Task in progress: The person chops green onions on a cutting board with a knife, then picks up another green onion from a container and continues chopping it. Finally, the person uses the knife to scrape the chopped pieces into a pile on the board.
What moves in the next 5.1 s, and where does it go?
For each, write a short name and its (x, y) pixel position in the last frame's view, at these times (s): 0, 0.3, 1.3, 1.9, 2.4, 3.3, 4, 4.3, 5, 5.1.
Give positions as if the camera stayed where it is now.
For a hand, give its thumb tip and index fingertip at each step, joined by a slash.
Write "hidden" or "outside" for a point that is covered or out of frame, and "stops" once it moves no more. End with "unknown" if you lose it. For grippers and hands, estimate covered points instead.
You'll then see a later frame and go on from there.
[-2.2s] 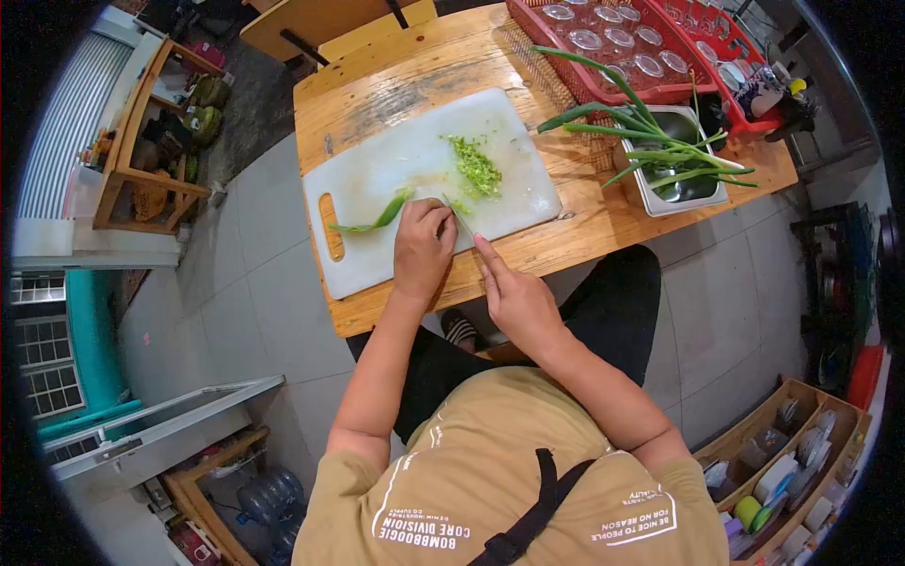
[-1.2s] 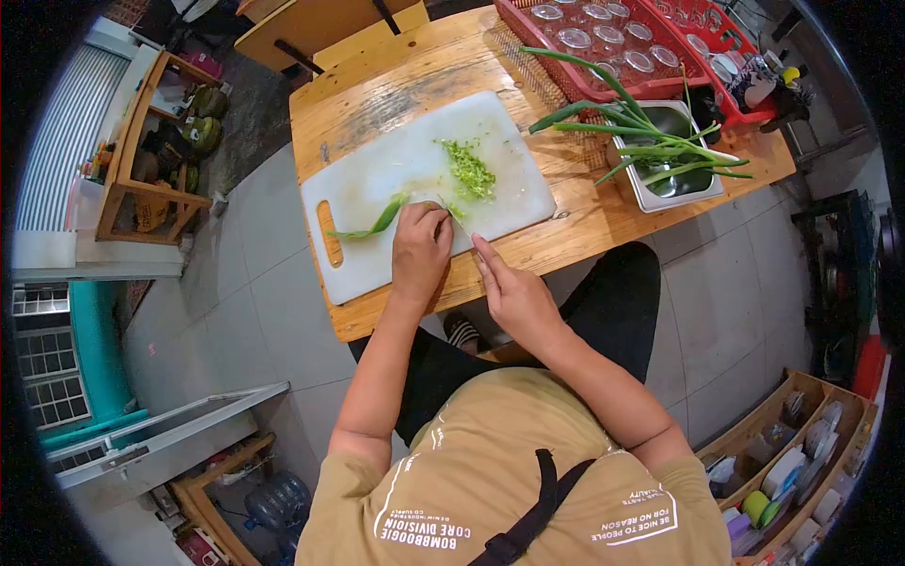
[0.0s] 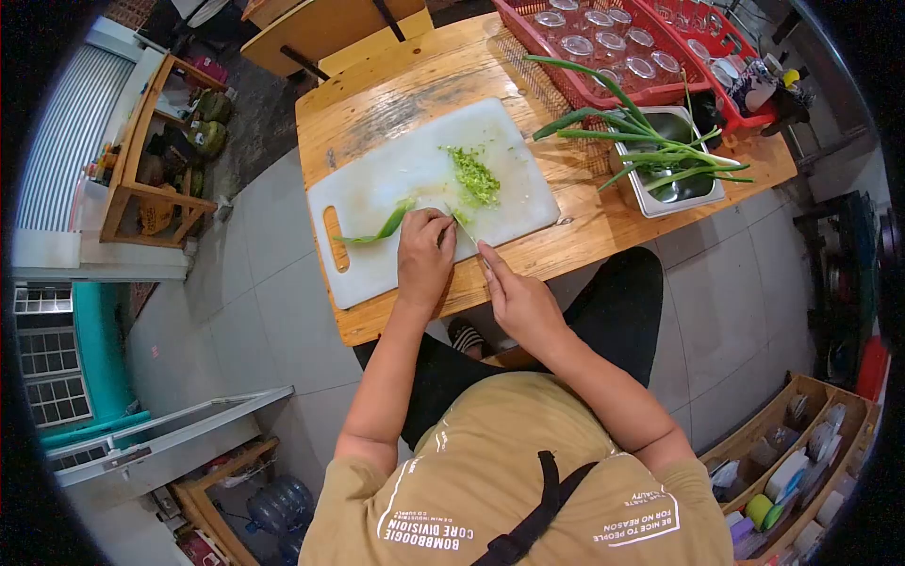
long green onion stalk: (443, 235) (440, 238) (435, 239) (440, 238) (439, 237) (438, 235) (434, 241) (434, 240) (426, 310) (425, 307)
left hand: (451, 223)/(449, 218) (451, 223)/(448, 219) (446, 226)/(442, 219) (451, 223)/(447, 221) (452, 221)/(445, 219) (450, 221)/(444, 217) (444, 226)/(439, 223) (439, 229)/(438, 214) (452, 240)/(474, 219) (450, 235)/(469, 215)

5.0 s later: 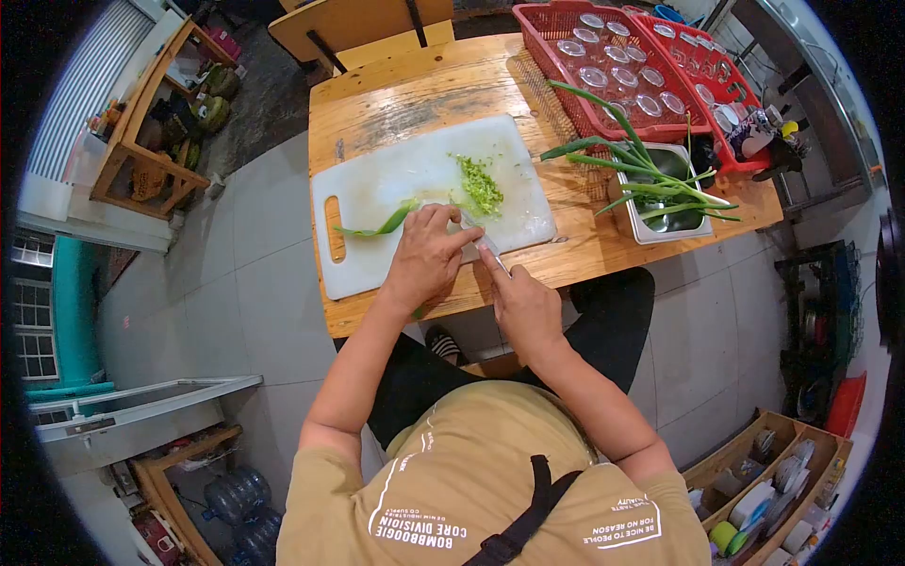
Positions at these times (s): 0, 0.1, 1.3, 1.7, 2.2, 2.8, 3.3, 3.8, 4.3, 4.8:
small kitchen knife: (482, 238) (482, 242) (494, 254) (493, 248) (488, 245) (478, 244) (485, 249) (477, 242) (482, 249) (484, 246)
long green onion stalk: (420, 308) (419, 305) (421, 299) (419, 301) (447, 234) (447, 233) (448, 233) (444, 231) (442, 232) hidden
left hand: (454, 244)/(478, 226) (452, 239)/(473, 222) (460, 225)/(455, 212) (462, 228)/(456, 216) (461, 225)/(457, 215) (460, 222)/(456, 214) (457, 223)/(455, 216) (456, 221)/(454, 218) (454, 221)/(451, 217) (454, 222)/(452, 209)
right hand: (495, 283)/(483, 245) (498, 286)/(486, 249) (508, 285)/(510, 255) (505, 277)/(505, 249) (502, 279)/(502, 247) (493, 281)/(488, 245) (502, 290)/(498, 252) (490, 281)/(488, 243) (494, 290)/(492, 251) (495, 284)/(495, 247)

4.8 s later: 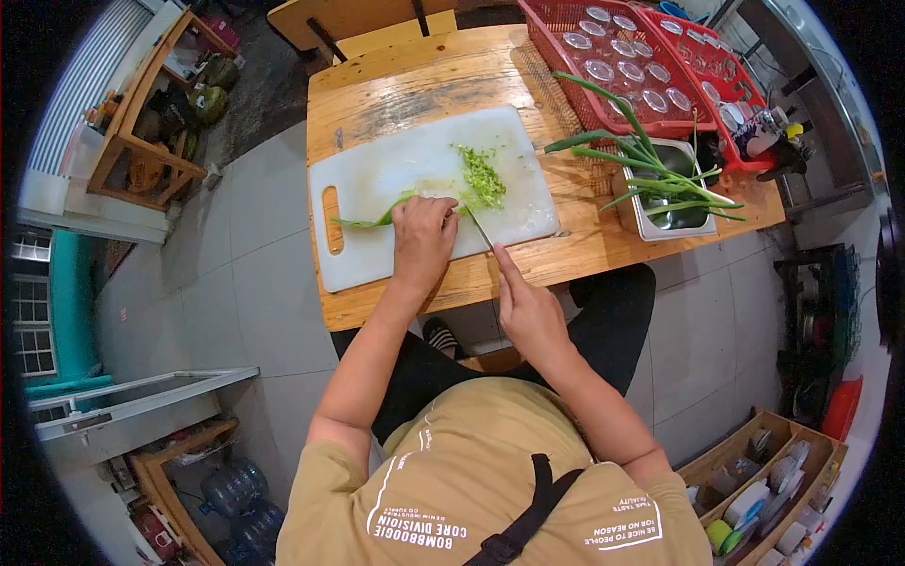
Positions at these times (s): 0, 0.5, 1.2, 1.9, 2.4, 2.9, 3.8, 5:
long green onion stalk: hidden hidden (427, 233) (425, 237) (425, 239) (425, 240) (431, 242) (448, 225)
left hand: (456, 214)/(453, 201) (448, 215)/(452, 198) (437, 221)/(437, 203) (436, 226)/(432, 210) (435, 230)/(431, 211) (437, 228)/(432, 211) (442, 234)/(438, 214) (457, 213)/(453, 207)
right hand: (497, 278)/(497, 241) (508, 283)/(507, 243) (496, 275)/(494, 232) (497, 266)/(493, 225) (498, 260)/(495, 222) (495, 267)/(493, 227) (489, 267)/(486, 227) (498, 267)/(496, 229)

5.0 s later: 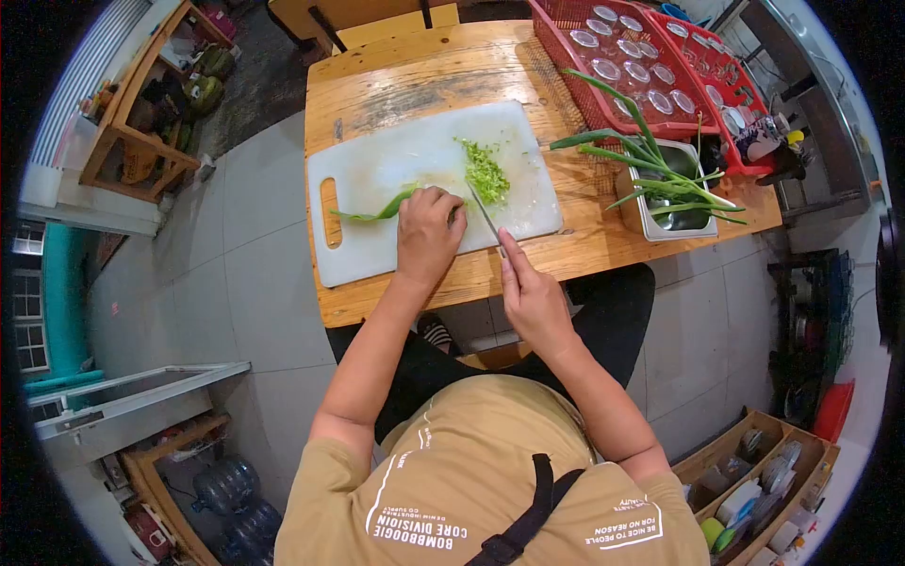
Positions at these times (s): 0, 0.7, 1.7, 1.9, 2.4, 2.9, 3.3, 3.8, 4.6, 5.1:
small kitchen knife: (492, 226) (482, 232) (484, 236) (480, 232) (473, 219) (485, 236) stops
right hand: (503, 264)/(502, 225) (489, 268)/(489, 228) (492, 277)/(493, 235) (488, 268)/(489, 229) (484, 264)/(484, 222) (496, 276)/(495, 236) stops

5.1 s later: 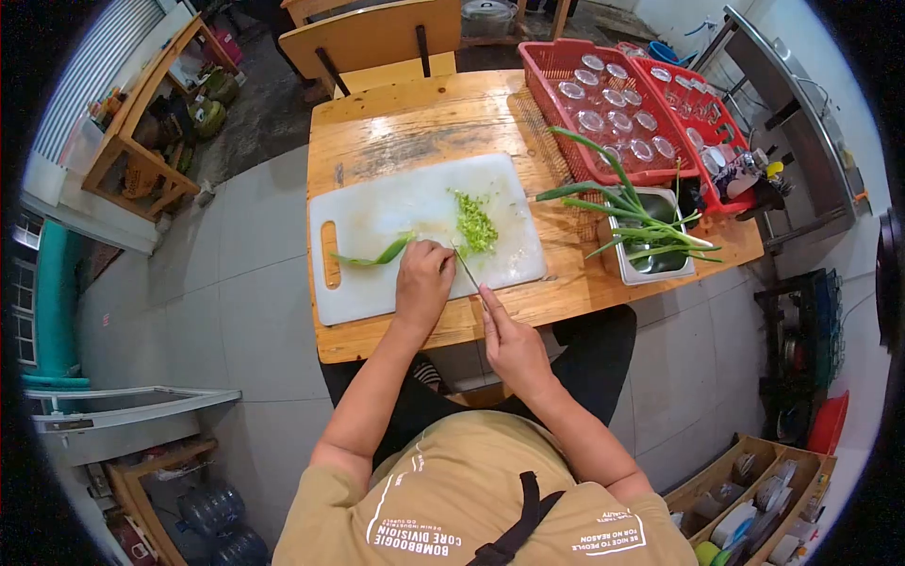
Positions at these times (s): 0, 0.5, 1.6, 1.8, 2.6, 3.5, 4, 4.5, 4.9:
small kitchen knife: (474, 280) (467, 273) (472, 284) (467, 278) (484, 280) (489, 256) (484, 244) (470, 247) (483, 248)
long green onion stalk: (439, 265) (440, 262) (439, 267) (438, 267) (446, 269) (421, 274) (405, 277) stops
left hand: (451, 255)/(449, 253) (450, 255)/(448, 252) (449, 257)/(446, 254) (448, 255)/(445, 254) (456, 259)/(451, 248) (428, 271)/(423, 262) (415, 271)/(409, 262) stops
right hand: (484, 317)/(484, 280) (478, 309)/(477, 273) (483, 320)/(483, 285) (477, 309)/(475, 275) (495, 314)/(494, 283) (501, 287)/(498, 257) (492, 274)/(488, 246) (482, 273)/(478, 247) (496, 268)/(490, 238)

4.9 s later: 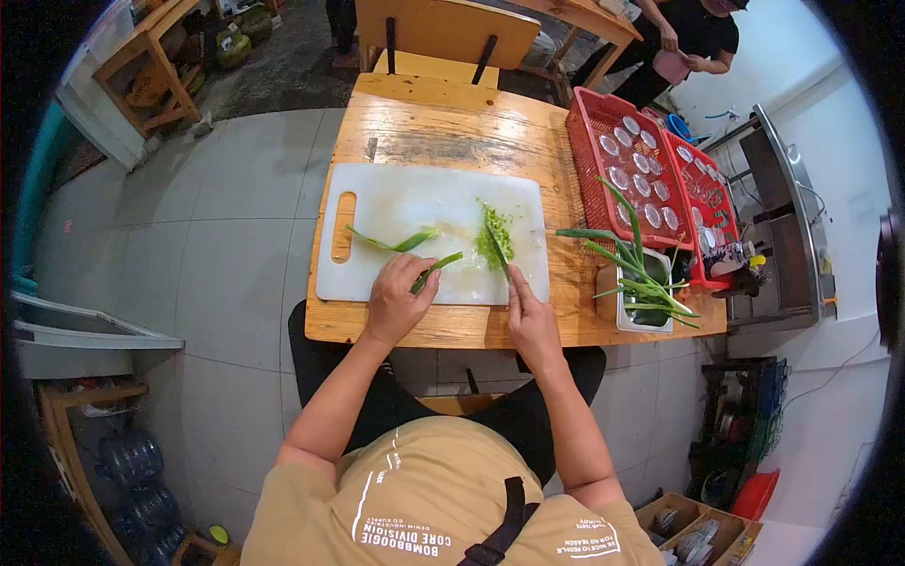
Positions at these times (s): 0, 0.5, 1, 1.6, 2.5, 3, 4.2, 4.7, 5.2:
long green onion stalk: (426, 273) (426, 273) (425, 272) (426, 274) (426, 273) (425, 274) (657, 259) hidden hidden
short curved green onion leaf: (396, 246) (396, 246) (396, 246) (396, 246) (396, 246) (396, 246) (669, 260) hidden hidden
left hand: (435, 267)/(431, 257) (437, 272)/(432, 263) (436, 269)/(432, 259) (435, 270)/(431, 259) (435, 268)/(431, 258) (436, 270)/(432, 261) (659, 269)/(670, 251) (557, 191)/(561, 173) (366, 236)/(364, 221)
right hand: (512, 286)/(513, 257) (516, 289)/(518, 259) (511, 285)/(512, 258) (516, 283)/(519, 254) (520, 277)/(524, 249) (510, 282)/(515, 251) (505, 298)/(506, 282) (505, 304)/(513, 268) (504, 288)/(511, 254)

